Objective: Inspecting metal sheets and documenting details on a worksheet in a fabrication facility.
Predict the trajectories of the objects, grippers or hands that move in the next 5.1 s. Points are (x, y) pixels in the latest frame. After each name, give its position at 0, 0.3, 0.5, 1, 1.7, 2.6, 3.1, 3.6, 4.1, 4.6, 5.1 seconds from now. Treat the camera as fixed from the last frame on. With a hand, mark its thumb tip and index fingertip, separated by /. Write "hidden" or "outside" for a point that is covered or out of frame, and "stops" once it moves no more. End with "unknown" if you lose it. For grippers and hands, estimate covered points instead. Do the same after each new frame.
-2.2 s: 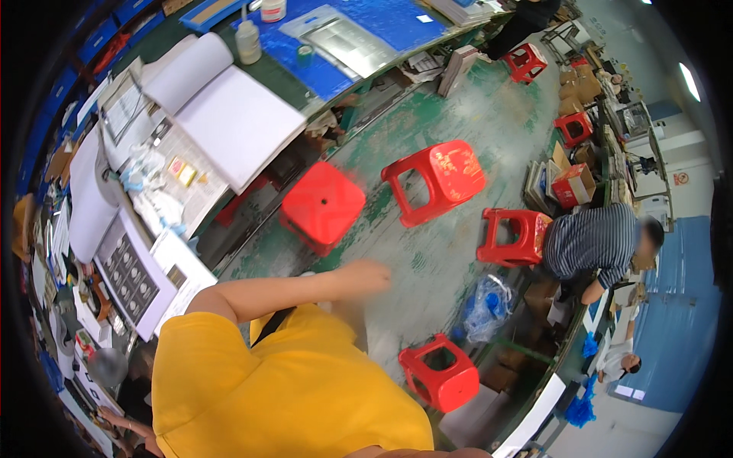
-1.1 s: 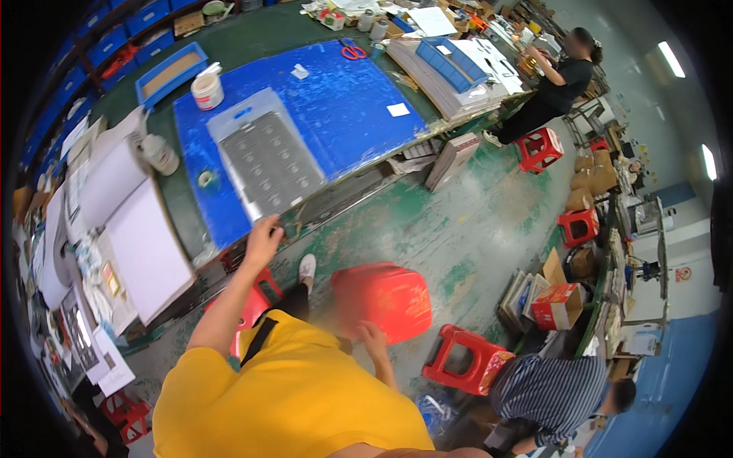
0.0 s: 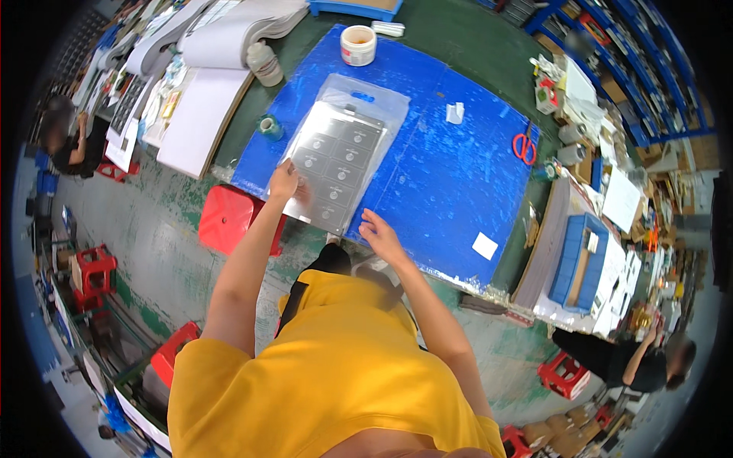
single etched metal sheet: (332, 167) (331, 166) (334, 169) (334, 169) (338, 170) (344, 161) (347, 173) (320, 174) (331, 165) (330, 165) (334, 157)
stack of etched metal sheets: (331, 167) (330, 166) (333, 169) (333, 169) (337, 171) (341, 161) (345, 172) (318, 173) (330, 162) (330, 162) (332, 154)
translucent plastic bag: (347, 140) (347, 140) (347, 140) (347, 140) (347, 140) (347, 140) (347, 140) (351, 132) (462, 165) (463, 200) (462, 201)
printed paper worksheet: hidden hidden hidden hidden hidden hidden hidden hidden (454, 167) (459, 197) (458, 197)
green tape roll: (270, 128) (270, 128) (275, 127) (279, 113) stops
left hand: (295, 169)/(292, 163) (291, 163)/(284, 153) (285, 140)/(269, 121) (291, 121)/(276, 98) (308, 170)/(298, 162) (326, 165)/(316, 157) (320, 168)/(323, 172) (290, 174)/(291, 177) (305, 158)/(306, 160) (308, 153)/(309, 154) (326, 159)/(330, 140)
right hand: (360, 228)/(366, 209) (347, 234)/(355, 215) (357, 241)/(363, 223) (358, 234)/(365, 217) (345, 222)/(362, 203) (348, 223)/(361, 205) (369, 219)/(376, 208) (395, 140)/(407, 138) (495, 222)/(493, 229) (451, 273)/(446, 276) (482, 279)/(486, 281)

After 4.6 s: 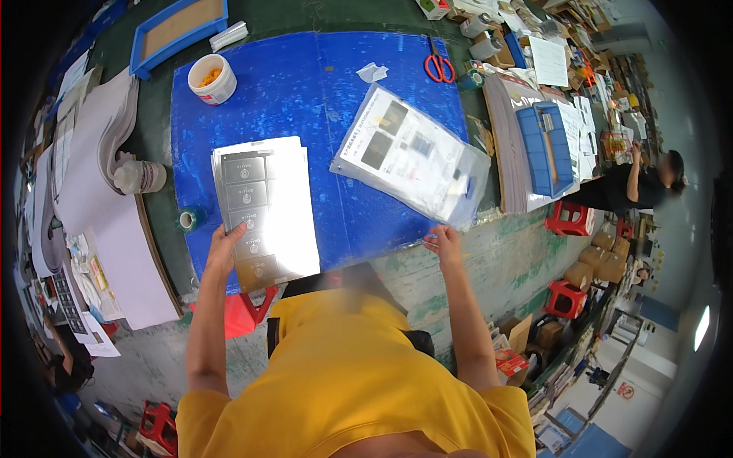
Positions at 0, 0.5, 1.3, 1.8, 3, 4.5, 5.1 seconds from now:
translucent plastic bag: (410, 157) (407, 155) (421, 161) (410, 172) (405, 188) (366, 79) (366, 80)
printed paper worksheet: (401, 152) (400, 150) (401, 148) (400, 160) (395, 177) (479, 196) (464, 183)
left hand: (245, 225)/(245, 220) (270, 226)/(257, 203) (445, 227)/(432, 194) (450, 231)/(451, 227) (351, 150)/(348, 156) (319, 106)/(307, 91) (438, 200)/(437, 182)
right hand: (439, 224)/(436, 228) (466, 209)/(469, 206) (458, 199)/(456, 199) (436, 210)/(431, 199) (437, 206)/(414, 206) (487, 250)/(483, 243) (479, 242)/(475, 234)

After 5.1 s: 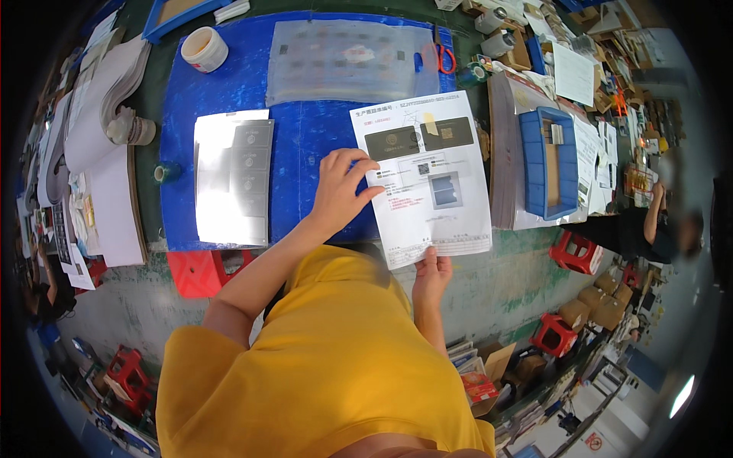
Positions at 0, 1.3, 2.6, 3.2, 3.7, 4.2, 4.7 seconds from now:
printed paper worksheet: (424, 177) (395, 182) (351, 167) stops
left hand: (378, 189)/(375, 167) (321, 109)/(308, 87) (201, 197)/(195, 193) (203, 200)/(203, 192) (209, 207)/(206, 191) (210, 207)/(207, 192) (189, 216)/(178, 205)
right hand: (434, 248)/(432, 239) (425, 249)/(423, 239) (400, 244)/(397, 240) (269, 201)/(277, 188) (274, 195)/(283, 177) (269, 191)/(271, 181) (261, 192)/(256, 194)

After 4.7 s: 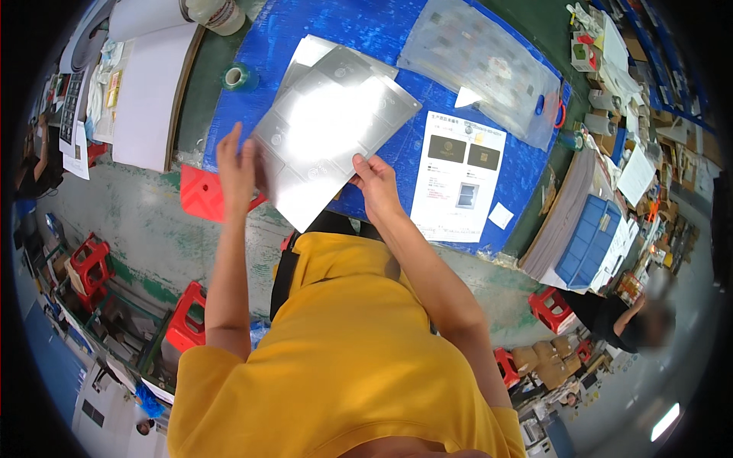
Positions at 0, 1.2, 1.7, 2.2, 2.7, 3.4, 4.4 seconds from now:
single etched metal sheet: (330, 132) (486, 200) (487, 224) (479, 222) (473, 220) (470, 217) (473, 214)
left hand: (250, 143)/(239, 125) (440, 160)/(443, 173) (437, 173)/(430, 159) (419, 162)/(423, 138) (411, 159)/(422, 138) (411, 159)/(421, 139) unknown
right hand: (356, 156)/(346, 154) (526, 232)/(532, 219) (507, 238)/(500, 238) (504, 232)/(500, 235) (498, 236)/(493, 244) stops

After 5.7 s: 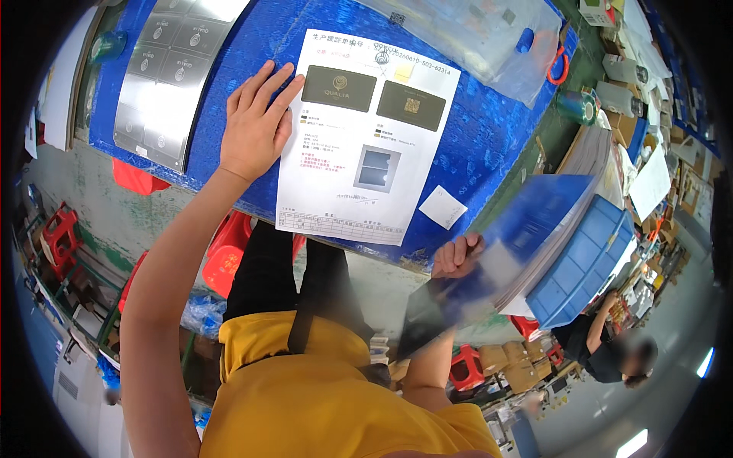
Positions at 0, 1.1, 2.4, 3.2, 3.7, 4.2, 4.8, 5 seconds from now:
single etched metal sheet: (495, 261) (459, 228) (472, 244) (493, 286) (499, 348) (448, 185) (195, 80) (179, 74)
right hand: (479, 252)/(472, 244) (441, 229)/(405, 244) (454, 243)/(419, 248) (470, 266)/(422, 291) (485, 334)/(417, 338) (475, 223)/(442, 222) (390, 208)/(426, 201) (382, 210)/(426, 205)

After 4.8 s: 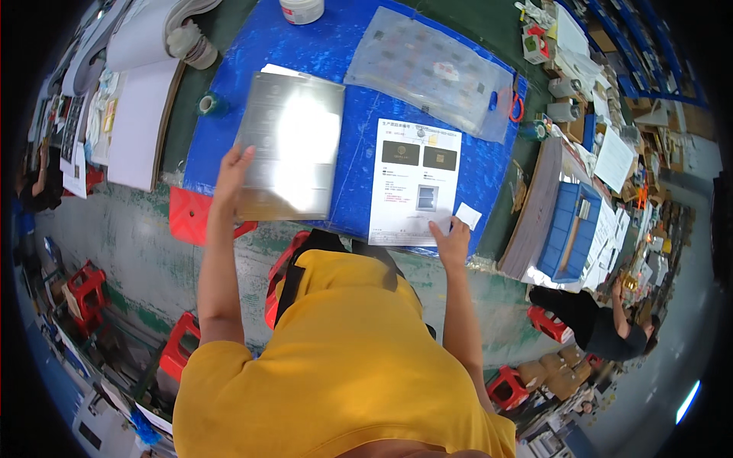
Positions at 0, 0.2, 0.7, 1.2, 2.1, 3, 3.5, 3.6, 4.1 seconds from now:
translucent plastic bag: (429, 72) (429, 72) (429, 72) (429, 72) (424, 75) (422, 76) (424, 83) (424, 88) (420, 101)
printed paper worksheet: (413, 183) (413, 185) (416, 183) (438, 189) (468, 204) (477, 202) (509, 194) (499, 194) (468, 207)
left hand: (254, 149)/(253, 144) (262, 135)/(251, 120) (385, 182)/(375, 167) (412, 175)/(407, 163) (505, 104)/(498, 102) (505, 123)/(504, 108) (476, 127)/(479, 121) (476, 139)/(481, 131) (467, 170)/(479, 162)
right hand: (432, 224)/(453, 216) (426, 228)/(454, 219) (440, 230)/(448, 225) (459, 233)/(460, 226) (496, 241)/(495, 233) (502, 237)/(501, 229) (519, 241)/(520, 233) (522, 240)/(522, 232) (501, 242)/(497, 239)

